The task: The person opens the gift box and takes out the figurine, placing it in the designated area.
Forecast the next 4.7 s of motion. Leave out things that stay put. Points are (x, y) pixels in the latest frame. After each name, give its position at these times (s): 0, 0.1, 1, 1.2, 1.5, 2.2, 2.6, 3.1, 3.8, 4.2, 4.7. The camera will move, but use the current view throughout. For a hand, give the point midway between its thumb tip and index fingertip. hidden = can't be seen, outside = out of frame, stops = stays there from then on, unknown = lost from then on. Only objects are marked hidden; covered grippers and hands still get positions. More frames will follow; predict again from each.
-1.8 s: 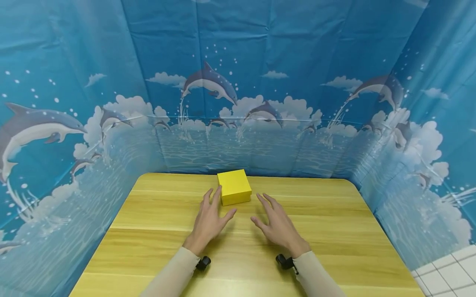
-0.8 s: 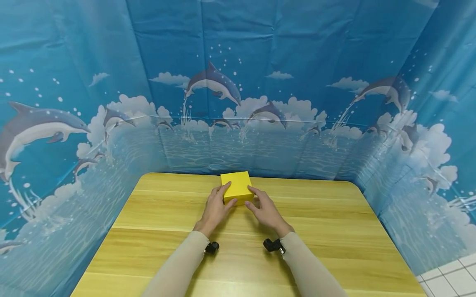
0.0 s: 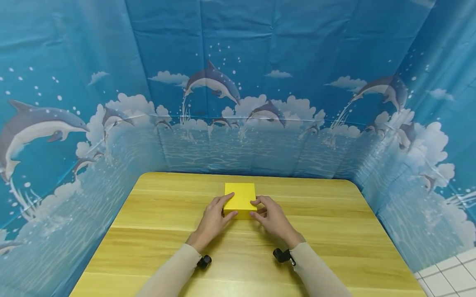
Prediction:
yellow gift box lid: (240, 196) (241, 199) (246, 220) (248, 225) (250, 232) (252, 238) (253, 238) (253, 237) (252, 236) (253, 236) (252, 232)
yellow gift box base: (240, 204) (241, 206) (246, 228) (248, 232) (250, 239) (252, 246) stops
left hand: (243, 203) (243, 205) (248, 228) (249, 233) (251, 240) (253, 248) (250, 241) (250, 238) (249, 237) (249, 237) (248, 232)
right hand: (258, 210) (259, 213) (267, 237) (269, 242) (272, 249) (274, 253) (270, 240) (268, 238) (268, 238) (268, 238) (268, 234)

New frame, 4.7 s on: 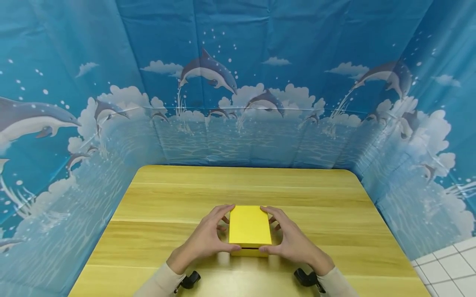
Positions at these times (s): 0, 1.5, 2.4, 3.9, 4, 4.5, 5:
yellow gift box lid: (250, 225) (211, 197) (205, 200) stops
left hand: (246, 225) (205, 191) (199, 205) (240, 223) (243, 225) (252, 230) (253, 228)
right hand: (266, 226) (231, 195) (222, 213) (243, 213) (246, 214) (256, 227) (254, 231)

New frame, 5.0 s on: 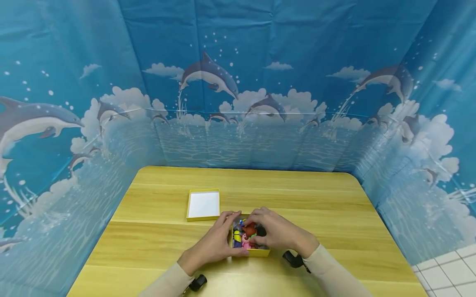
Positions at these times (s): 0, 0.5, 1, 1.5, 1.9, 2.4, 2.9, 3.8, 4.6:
red-brown figurine with green base: (250, 233) (250, 233) (250, 231) (251, 233) (252, 232) (254, 233) (255, 230) (257, 224) (267, 209)
right hand: (253, 234) (252, 234) (251, 233) (253, 238) (253, 240) (254, 237) (256, 232) (260, 223) (273, 209)

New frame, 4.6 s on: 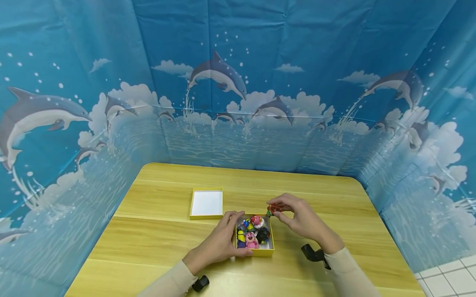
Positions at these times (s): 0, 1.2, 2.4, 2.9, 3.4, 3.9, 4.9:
right hand: (277, 210) (284, 208) (284, 209) (284, 206) (279, 212) (269, 220) (260, 223)

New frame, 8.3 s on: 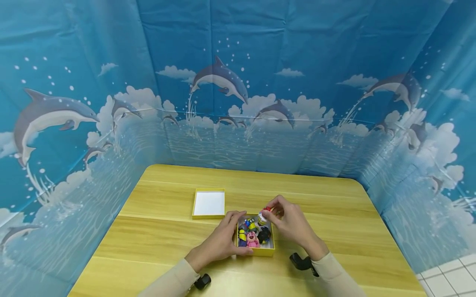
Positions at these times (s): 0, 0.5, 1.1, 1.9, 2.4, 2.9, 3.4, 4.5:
red and white figurine: (265, 214) (268, 215) (272, 216) (287, 216) (293, 218) (298, 216) (300, 213) (298, 211)
right hand: (272, 212) (274, 208) (279, 210) (293, 211) (301, 214) (303, 213) (304, 210) (302, 205)

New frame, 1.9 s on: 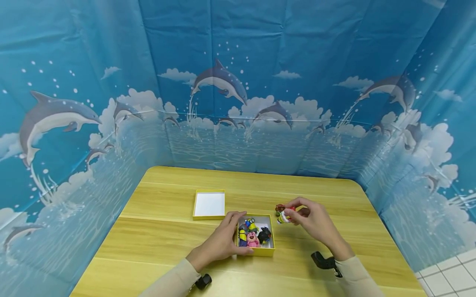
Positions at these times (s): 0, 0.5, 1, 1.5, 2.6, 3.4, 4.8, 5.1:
red and white figurine: (286, 215) (293, 217) (298, 215) (300, 213) (297, 210) stops
right hand: (292, 210) (300, 214) (303, 213) (303, 210) (301, 205) (305, 202) (278, 216) (270, 221)

